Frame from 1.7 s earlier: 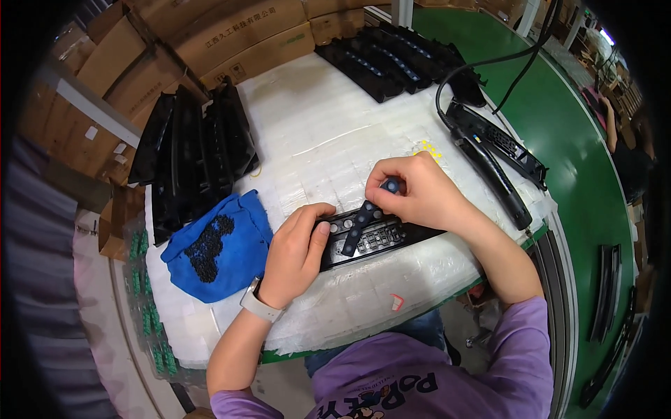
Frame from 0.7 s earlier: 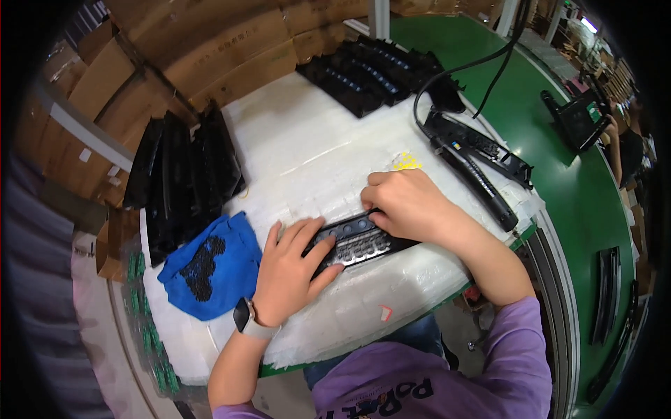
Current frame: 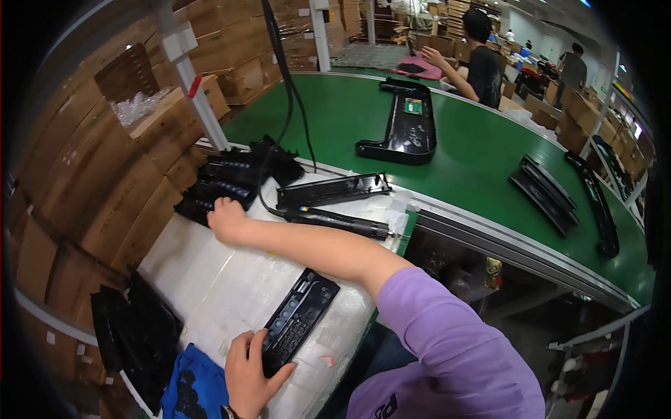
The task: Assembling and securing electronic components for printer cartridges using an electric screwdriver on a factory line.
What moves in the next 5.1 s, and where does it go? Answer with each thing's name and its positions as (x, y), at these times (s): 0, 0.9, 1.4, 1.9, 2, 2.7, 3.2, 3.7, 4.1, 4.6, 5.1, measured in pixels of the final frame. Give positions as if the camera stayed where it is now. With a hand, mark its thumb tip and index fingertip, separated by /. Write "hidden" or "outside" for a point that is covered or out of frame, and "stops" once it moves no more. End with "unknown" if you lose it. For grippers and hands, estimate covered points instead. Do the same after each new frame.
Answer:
black plastic panel housing: (298, 319) (298, 346) stops
black plastic panel housing: (201, 212) (270, 308) (268, 312) (266, 317) (266, 315) (269, 324) stops
black plastic panel housing: (220, 190) (220, 190) (210, 206) (241, 283) (240, 290) (242, 297) stops
black plastic panel housing: (233, 170) (233, 170) (233, 170) (233, 170) (233, 170) (229, 172) (226, 171) (216, 270) (217, 284) (213, 278) (213, 278)
left hand: (294, 368)/(265, 335) (265, 352)/(246, 335) (270, 353)/(250, 337) (251, 343)/(229, 326) (250, 343)/(227, 324) (237, 345)/(228, 346) (240, 341)/(225, 336) (241, 344)/(229, 338) (228, 336)/(202, 323) (205, 382)/(180, 376) outside
right hand: (221, 235)/(218, 217) (249, 256)/(241, 248) (247, 221)/(247, 217) (265, 250)/(256, 247) (259, 263)/(251, 258) (214, 189)/(218, 179) (238, 182)/(236, 180) (251, 247)/(243, 250) (239, 250)/(231, 258) (241, 185)/(236, 181) (199, 332)/(184, 328)

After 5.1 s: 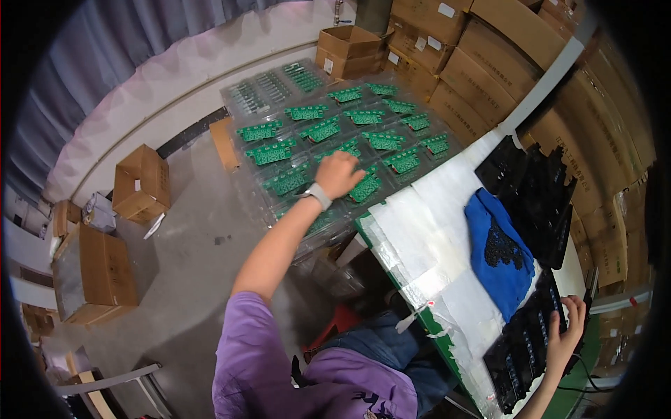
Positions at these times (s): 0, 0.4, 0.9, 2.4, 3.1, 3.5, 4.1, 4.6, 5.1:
green circuit board: hidden hidden hidden hidden (489, 285) (541, 380) (501, 372) (509, 370) (507, 375)
green circuit board: hidden hidden hidden hidden (477, 264) (537, 339) (520, 320) (522, 324) (540, 321)
green circuit board: hidden hidden hidden hidden (492, 269) (548, 336) (532, 318) stops
green circuit board: hidden hidden hidden hidden (493, 263) (553, 327) (536, 310) (538, 314) (532, 310)
left hand: (359, 172)/(353, 162) (376, 191)/(368, 180) (356, 156)/(346, 147) (300, 114)/(294, 107) (504, 265)/(498, 245) (559, 325)/(554, 330) (540, 301)/(537, 315) (543, 302)/(541, 314) (540, 301)/(542, 307)
right hand: (558, 315)/(564, 303) (498, 333)/(503, 317) (436, 318)/(439, 303) (406, 316)/(419, 291) (497, 329)/(523, 307) (531, 398)/(536, 397) (494, 393)/(505, 389) (503, 387)/(516, 379) (549, 339)/(548, 340)

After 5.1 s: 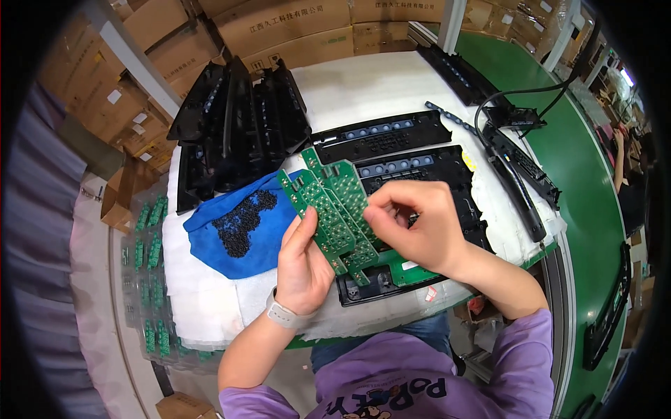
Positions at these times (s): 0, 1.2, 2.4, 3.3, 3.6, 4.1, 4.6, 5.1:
green circuit board: (348, 204) (399, 211) (402, 219) stops
green circuit board: (335, 218) (316, 221) (309, 217) (392, 172) (396, 172) stops
green circuit board: (317, 221) (302, 213) (294, 213) (284, 210) (296, 213) (298, 214) (300, 211) (336, 202)
left hand: (306, 207)/(329, 195) (287, 206)/(307, 204) (279, 203)/(297, 193) (266, 194)/(289, 200) (273, 202)/(298, 209) (276, 203)/(299, 213) (283, 202)/(300, 211) (337, 200)/(327, 195)
right hand: (373, 212)/(376, 211) (422, 231)/(414, 219) (382, 211)/(371, 171) (421, 183)/(427, 180) (421, 194)/(422, 187) (418, 188)/(422, 187) (423, 191)/(418, 184) (376, 242)/(371, 226)

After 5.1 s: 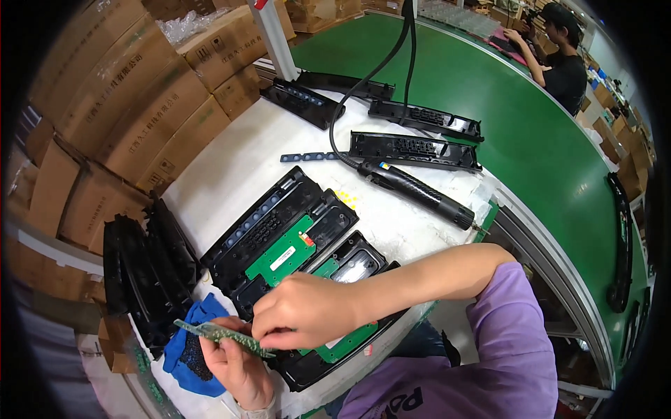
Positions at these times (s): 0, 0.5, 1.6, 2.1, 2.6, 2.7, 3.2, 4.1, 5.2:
green circuit board: (225, 336) (210, 331) (235, 330) (236, 328) (229, 331) (229, 334) (229, 341) (215, 276) (251, 226)
black plastic panel housing: (425, 120) (425, 120) (403, 145) (404, 154) stops
black plastic panel housing: (344, 86) (344, 86) (344, 86) (344, 86) (377, 87) (401, 82) (341, 193) (267, 143) (267, 143)
left hand: (223, 336)/(222, 326) (199, 329)/(197, 316) (224, 325)/(224, 313) (225, 325)/(223, 307) (215, 325)/(215, 317) (220, 330)/(218, 315) (217, 334)/(217, 325) (230, 323)/(214, 306) (247, 302)/(223, 281)
right hand: (271, 352)/(264, 339) (428, 115)/(428, 93) (440, 174)/(440, 142) (411, 107)/(416, 96) (407, 103)/(406, 85) (426, 99)/(428, 86) (426, 225)/(412, 187) (252, 267)/(245, 262) (280, 227)/(274, 219)

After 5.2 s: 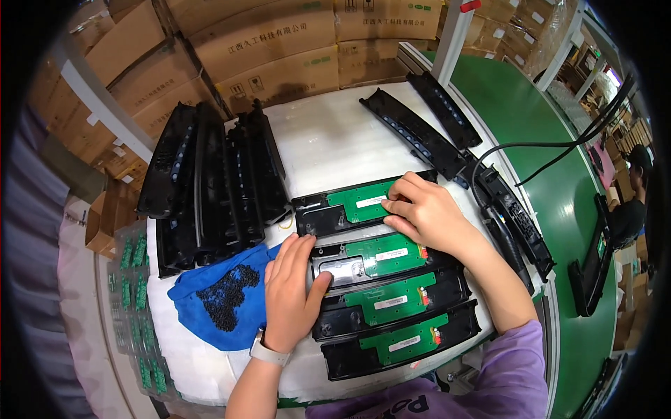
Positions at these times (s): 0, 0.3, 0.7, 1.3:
green circuit board: (367, 201) (369, 203) (371, 220) (373, 226)
left hand: (328, 274)/(312, 241) (328, 277)/(313, 245) (329, 286)/(314, 257) (328, 301)/(319, 271)
right hand: (396, 218)/(396, 208) (400, 215)/(396, 208) (402, 231)/(401, 221) (405, 233)/(403, 227)

